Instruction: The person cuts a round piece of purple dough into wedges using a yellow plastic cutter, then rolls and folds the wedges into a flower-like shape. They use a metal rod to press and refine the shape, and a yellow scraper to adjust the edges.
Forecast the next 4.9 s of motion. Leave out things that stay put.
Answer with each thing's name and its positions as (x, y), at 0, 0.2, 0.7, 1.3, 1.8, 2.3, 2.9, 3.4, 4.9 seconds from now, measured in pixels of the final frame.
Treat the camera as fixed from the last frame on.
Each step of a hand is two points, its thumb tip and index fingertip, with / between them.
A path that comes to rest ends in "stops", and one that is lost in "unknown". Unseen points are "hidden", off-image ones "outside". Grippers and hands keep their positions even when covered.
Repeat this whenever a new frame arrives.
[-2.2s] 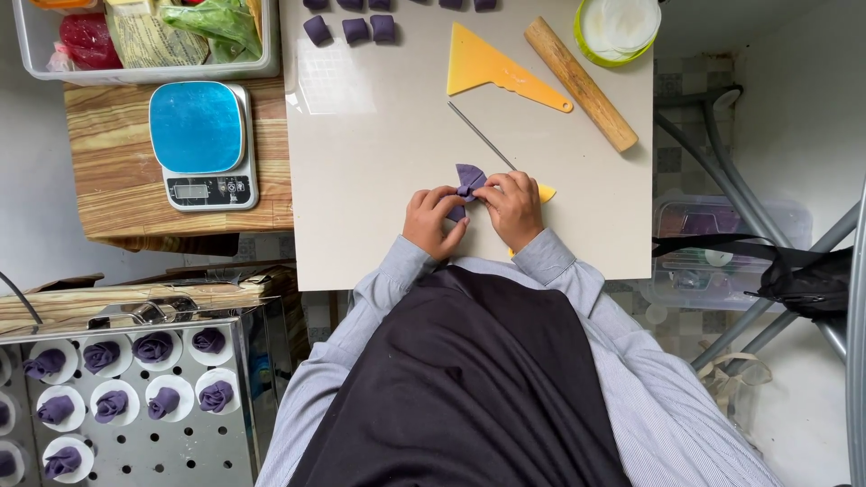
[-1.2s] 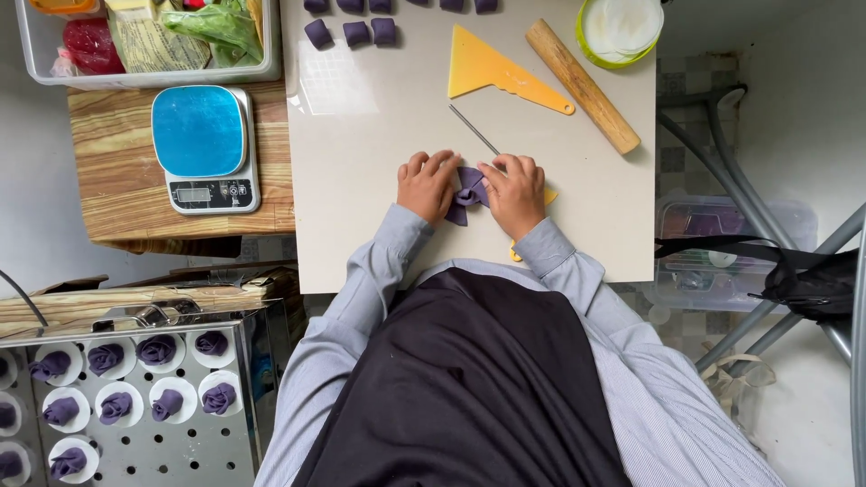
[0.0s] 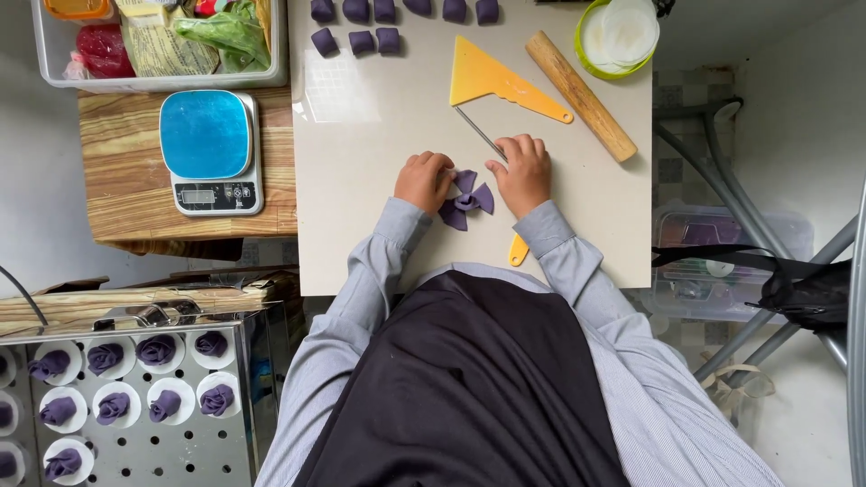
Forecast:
thin metal rod: (491, 145) (494, 146) (509, 125) (508, 158) (489, 180) (481, 186) (482, 179) (482, 178) (481, 168)
left hand: (449, 176)/(449, 167) (453, 183)/(456, 175) (459, 176)/(457, 156) (457, 177)/(461, 172) (445, 185)/(442, 177) (445, 196)/(442, 194) (442, 185)/(436, 185) (457, 212)/(449, 179) (480, 219)/(447, 169)
right hand: (486, 163)/(498, 148) (499, 157)/(509, 160) (500, 150)/(507, 139) (510, 155)/(523, 136) (476, 183)/(481, 179) (479, 186)/(483, 187) (482, 179)/(489, 169) (480, 197)/(478, 172) (480, 193)/(474, 160)

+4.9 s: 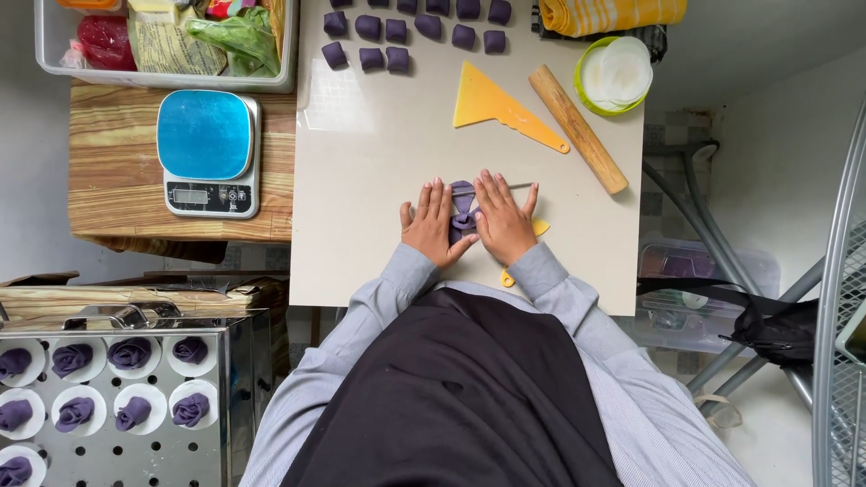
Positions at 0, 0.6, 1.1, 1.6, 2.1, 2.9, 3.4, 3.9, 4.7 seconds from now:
left hand: (479, 241)/(448, 189) (473, 255)/(449, 206) (475, 246)/(446, 192) (473, 235)/(447, 182) (467, 222)/(449, 167) (467, 226)/(444, 168) (470, 225)/(442, 173) (469, 242)/(442, 189) (473, 224)/(440, 171)
right hand: (478, 215)/(475, 182) (475, 230)/(477, 200) (473, 218)/(476, 186) (483, 195)/(487, 194) (482, 203)/(476, 197) (490, 203)/(484, 190) (492, 196)/(482, 183) (489, 227)/(483, 195) (483, 205)/(485, 171)

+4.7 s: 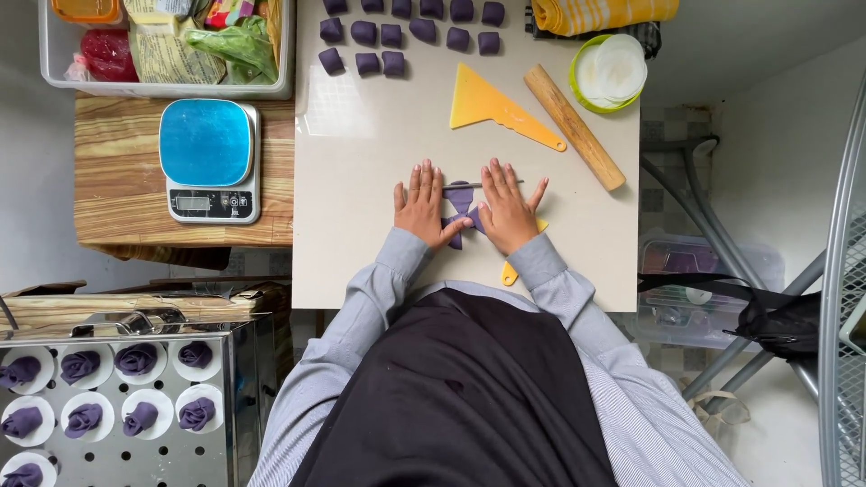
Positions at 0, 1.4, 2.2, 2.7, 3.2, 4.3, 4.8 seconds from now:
thin metal rod: (474, 185) (474, 191) (473, 194) (470, 183) (475, 203) (483, 155) (483, 155)
left hand: (472, 224)/(438, 172) (473, 244)/(441, 191) (476, 243)/(440, 200) (474, 222)/(436, 176) (472, 253)/(443, 210) (443, 200)/(442, 183) (444, 199)/(445, 196)
right hand: (482, 205)/(483, 171) (484, 220)/(483, 186) (480, 217)/(481, 189) (478, 200)/(477, 167) (486, 229)/(480, 205) (460, 186)/(461, 182) (457, 196)/(461, 195)

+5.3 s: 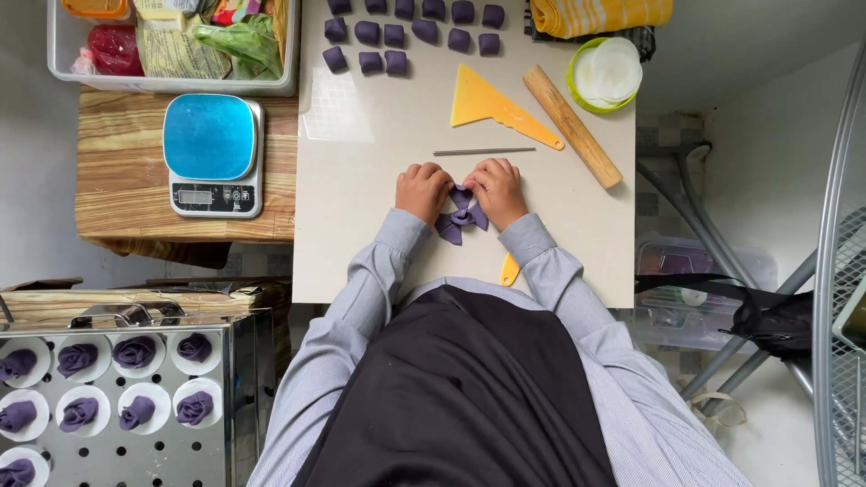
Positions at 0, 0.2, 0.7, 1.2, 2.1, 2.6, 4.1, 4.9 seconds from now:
left hand: (449, 184)/(446, 184) (451, 184)/(448, 186) (447, 189)/(454, 177) (446, 204)/(450, 187) (444, 220)/(444, 197) (450, 229)/(445, 205) (498, 275)/(451, 218) (495, 278)/(450, 217)
right hand: (462, 182)/(470, 185) (461, 189)/(466, 186) (463, 185)/(465, 188) (463, 187)/(464, 190) (456, 190)/(455, 188) (465, 197)/(458, 193) (476, 185)/(473, 151) (489, 182)/(477, 168)

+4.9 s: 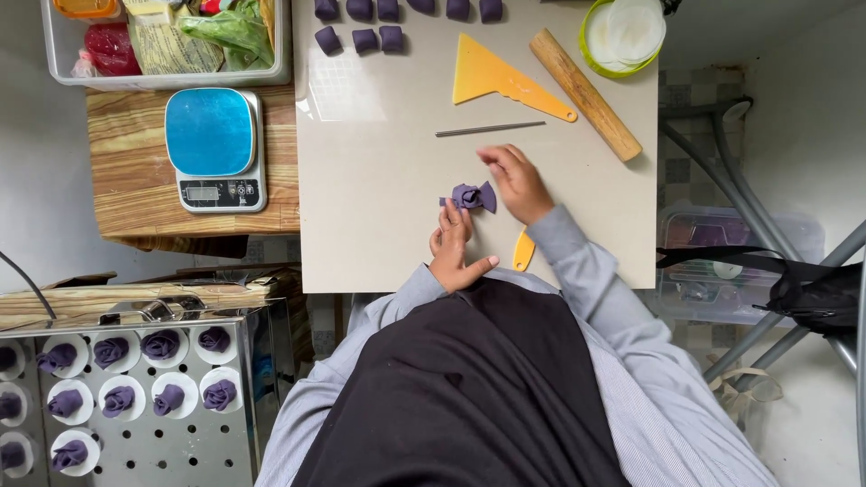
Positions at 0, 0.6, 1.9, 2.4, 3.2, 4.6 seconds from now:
small yellow plastic scraper: (529, 234) (535, 231) (471, 164) (499, 153) (490, 173) (535, 165)
left hand: (500, 264)/(451, 202) (448, 204)/(451, 188) (454, 207)/(455, 193) (456, 214)/(459, 192) (463, 216)/(454, 172) (465, 239)/(432, 194)
right hand: (491, 163)/(477, 149) (526, 234)/(533, 224) (467, 169)/(472, 164) (499, 157)/(505, 155) (489, 174)/(493, 172) (535, 170)/(557, 147)

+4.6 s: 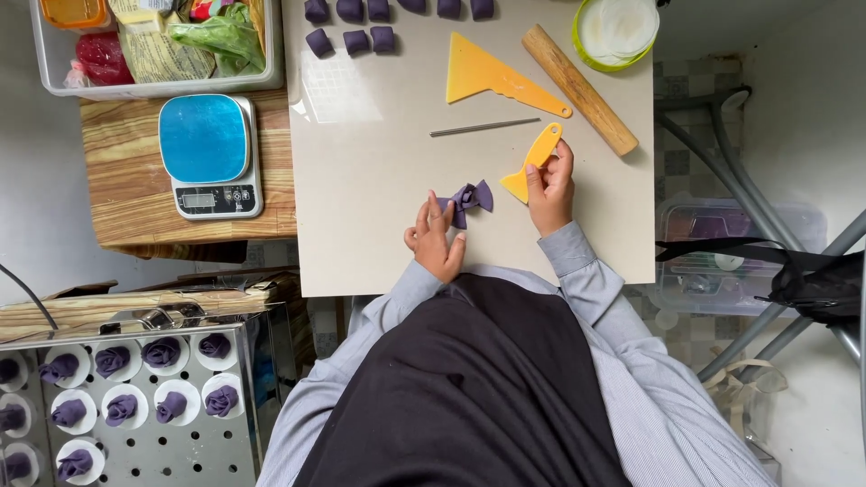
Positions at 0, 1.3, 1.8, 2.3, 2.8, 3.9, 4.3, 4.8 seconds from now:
thin metal rod: (486, 127) (486, 127) (474, 138) (483, 191) (479, 194) (482, 185) (478, 190) (484, 183)
small yellow plastic scraper: (533, 162) (560, 176) stops
left hand: (464, 238)/(430, 195) (414, 163)/(419, 145) (431, 136)/(426, 134) (437, 182)/(454, 170) (436, 198)/(458, 170) (440, 194)/(460, 155) (435, 199)/(457, 161) (447, 190)/(465, 149)
right hand: (534, 167)/(555, 143) (555, 166)/(553, 151) (497, 139)/(506, 142) (504, 203)/(511, 204) (485, 238)/(499, 204) (479, 221)/(503, 184) (462, 242)/(491, 203) (475, 219)/(509, 179)

